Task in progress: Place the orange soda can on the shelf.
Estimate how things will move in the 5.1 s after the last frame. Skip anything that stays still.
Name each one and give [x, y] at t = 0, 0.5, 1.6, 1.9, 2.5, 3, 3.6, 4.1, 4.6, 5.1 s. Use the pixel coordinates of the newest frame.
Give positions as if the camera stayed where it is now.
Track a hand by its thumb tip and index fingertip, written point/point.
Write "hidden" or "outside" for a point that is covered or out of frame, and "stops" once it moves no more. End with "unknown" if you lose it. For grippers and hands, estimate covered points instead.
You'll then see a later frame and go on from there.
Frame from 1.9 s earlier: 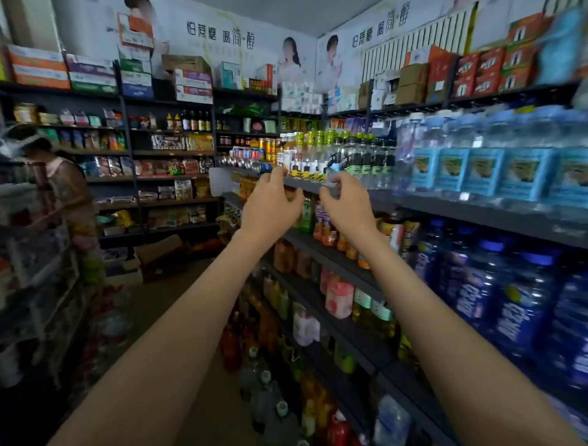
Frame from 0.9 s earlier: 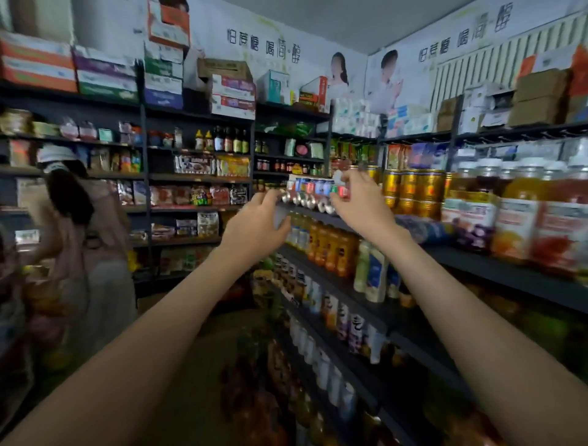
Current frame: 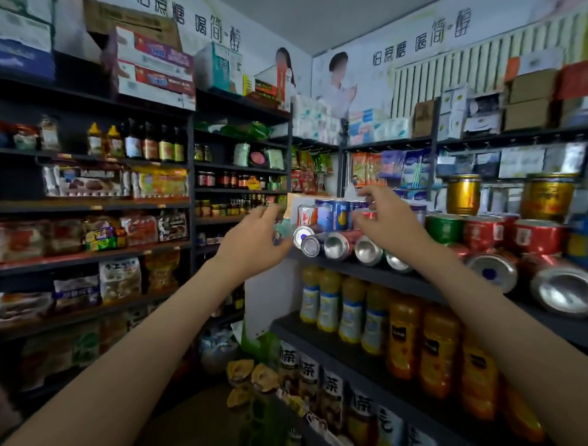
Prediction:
orange and white soda can: [307, 217] [307, 217] [307, 217] [304, 224] [305, 225] [299, 223] [289, 227] [284, 206] [296, 213] [305, 223]
left hand: [292, 230]/[282, 201] [285, 222]/[285, 200] [302, 210]/[306, 198] [305, 212]/[309, 201] [310, 212]/[308, 214] [297, 211]/[298, 212] [289, 221]/[286, 224] [276, 202]/[285, 200] [296, 227]/[299, 214] [300, 235]/[310, 223]
right hand: [352, 210]/[357, 191] [316, 210]/[325, 198] [301, 203]/[306, 193] [297, 206]/[305, 197] [296, 209]/[305, 202] [292, 226]/[305, 217] [292, 224]/[305, 217] [285, 193]/[298, 197] [286, 208]/[296, 204] [306, 194]/[315, 194]

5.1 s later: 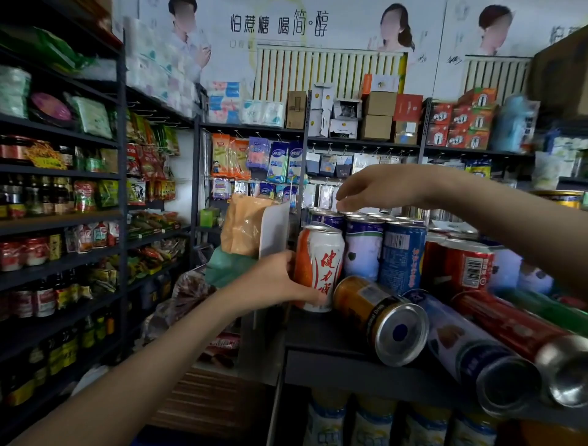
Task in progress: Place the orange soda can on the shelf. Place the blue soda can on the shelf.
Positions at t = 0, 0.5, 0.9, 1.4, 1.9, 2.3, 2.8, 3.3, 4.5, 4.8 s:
blue and white almond drink can: [327, 223] [327, 223] [328, 222] [334, 209] [333, 139] [307, 152] [318, 203] [325, 216] [341, 225] [341, 225]
blue and white almond drink can: [363, 250] [363, 250] [363, 250] [363, 250] [363, 250] [363, 250] [363, 250] [363, 252] [380, 206] [392, 155]
left hand: [328, 303]/[320, 266] [315, 201]/[313, 203] [314, 206]/[313, 203] [316, 197]/[323, 207] [304, 149]/[316, 167] [298, 123]/[297, 125] [330, 192]/[318, 188] [337, 227]/[323, 226] [359, 207]/[351, 184] [377, 200]/[363, 187]
right hand: [333, 204]/[332, 203] [319, 204]/[326, 205] [315, 218]/[325, 214] [321, 185]/[328, 189] [351, 108]/[350, 122] [346, 169]/[342, 162] [364, 233]/[342, 218] [364, 238]/[343, 220] [388, 178]/[375, 172] [415, 129]/[403, 135]

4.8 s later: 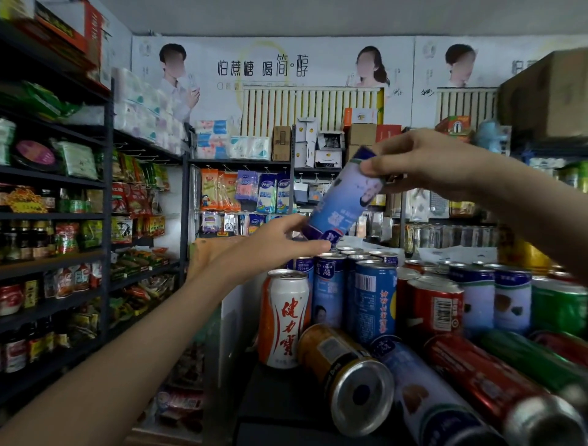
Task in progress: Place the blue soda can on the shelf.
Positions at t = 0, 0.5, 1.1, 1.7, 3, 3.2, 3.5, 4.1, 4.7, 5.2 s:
blue and white almond drink can: [345, 197] [335, 193] [335, 236] [335, 298] stops
blue can with green rim: [375, 303] [375, 303] [375, 303] [375, 303] [373, 303] [381, 282] [401, 221] [361, 192] [397, 248] [386, 283]
left hand: [335, 242]/[326, 227] [313, 173]/[310, 164] [347, 228]/[316, 172] [325, 299]/[318, 248] [330, 284]/[321, 245] [331, 285]/[322, 246] [337, 269]/[317, 225] [358, 174]/[369, 184] [426, 251]/[387, 222] [337, 269]/[320, 238]
right hand: [362, 172]/[358, 175] [345, 174]/[340, 169] [321, 195]/[332, 201] [326, 267]/[326, 264] [351, 278]/[371, 267] [362, 247]/[373, 242] [406, 175]/[411, 180] [405, 191]/[403, 194] [389, 201]/[389, 199] [365, 244]/[378, 248]

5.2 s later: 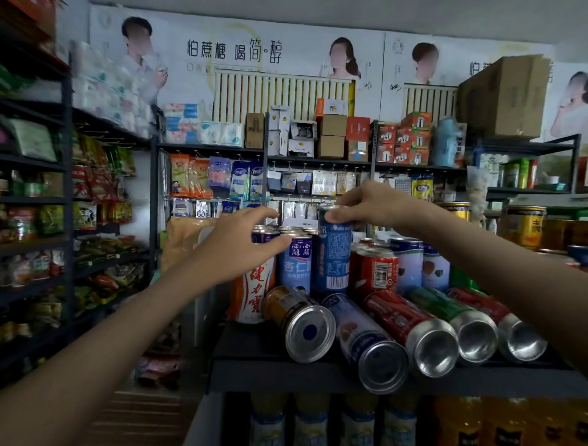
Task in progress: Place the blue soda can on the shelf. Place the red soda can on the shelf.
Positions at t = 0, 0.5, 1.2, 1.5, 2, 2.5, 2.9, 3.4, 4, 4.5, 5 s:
blue can with green rim: [334, 248] [328, 264] stops
short gold can: [299, 322] [299, 322] [299, 322] [299, 322] [303, 321] [304, 327] [295, 315] [263, 300] [272, 311] [273, 310] [277, 310]
blue and white almond drink can: [364, 339] [364, 339] [364, 339] [364, 339] [364, 339] [364, 339] [364, 339] [356, 335] [352, 334] [337, 289] [323, 294]
left hand: [295, 238]/[284, 214] [294, 256]/[289, 227] [289, 260]/[286, 226] [278, 257]/[283, 255] [319, 286]/[287, 310] [324, 299]/[312, 309] [304, 296]/[281, 282] [283, 313]/[262, 261] [285, 332]/[269, 273] [287, 329]/[272, 267] [289, 326]/[278, 265]
right hand: [319, 218]/[332, 223] [320, 244]/[322, 240] [321, 251]/[326, 223] [321, 249]/[325, 189] [320, 297]/[324, 270] [322, 331]/[327, 287] [321, 343]/[316, 293] [322, 338]/[314, 272] [320, 332]/[311, 273] [324, 298]/[322, 235] [307, 300]/[320, 243]

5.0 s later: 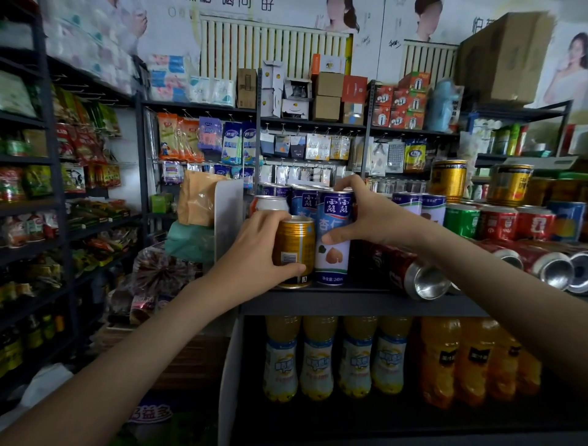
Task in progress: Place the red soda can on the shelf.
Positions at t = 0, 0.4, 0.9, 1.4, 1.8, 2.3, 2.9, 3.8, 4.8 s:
orange and white soda can: hidden [354, 220] [354, 220] [354, 220] [354, 220] [354, 220] [356, 215] [377, 124] [365, 171]
left hand: [307, 264]/[295, 212] [313, 226]/[302, 184] [368, 169]/[354, 155] [369, 177]/[365, 178] [346, 175]/[348, 172] [340, 186]/[345, 178] [345, 186]/[346, 181] [366, 126]/[360, 130] [383, 158]/[364, 128]
right hand: [323, 242]/[332, 193] [362, 178]/[368, 160] [389, 191]/[382, 177] [372, 217]/[372, 200] [361, 180]/[362, 179] [349, 203]/[364, 206] [351, 202]/[349, 167] [396, 105]/[389, 108] [364, 149]/[363, 144]

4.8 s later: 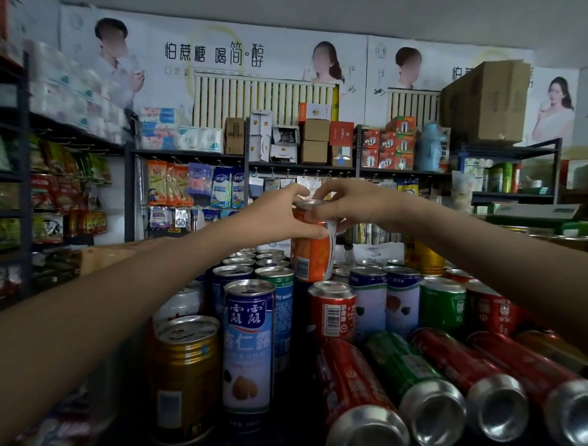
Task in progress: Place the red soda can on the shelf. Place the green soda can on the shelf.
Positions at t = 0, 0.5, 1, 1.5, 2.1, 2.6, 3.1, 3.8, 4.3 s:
orange and white soda can: [313, 242] [312, 260] [307, 294] [309, 297] [311, 302] stops
red soda can: [332, 317] [332, 317] [332, 317] [332, 317] [332, 317] [331, 315] [331, 240] [325, 195] [315, 229]
left hand: [330, 230]/[312, 189] [290, 274]/[291, 264] [288, 277]/[291, 266] [287, 278]/[291, 266] [287, 263]/[297, 258] [280, 284]/[291, 273] [292, 245]/[291, 251] [325, 166]/[325, 199] [342, 225]/[329, 215]
right hand: [306, 217]/[310, 209] [304, 245]/[307, 236] [306, 280]/[303, 274] [300, 280]/[307, 280] [312, 288]/[323, 279] [316, 322]/[325, 299] [332, 236]/[330, 210] [328, 212]/[358, 190] [302, 183]/[319, 177]

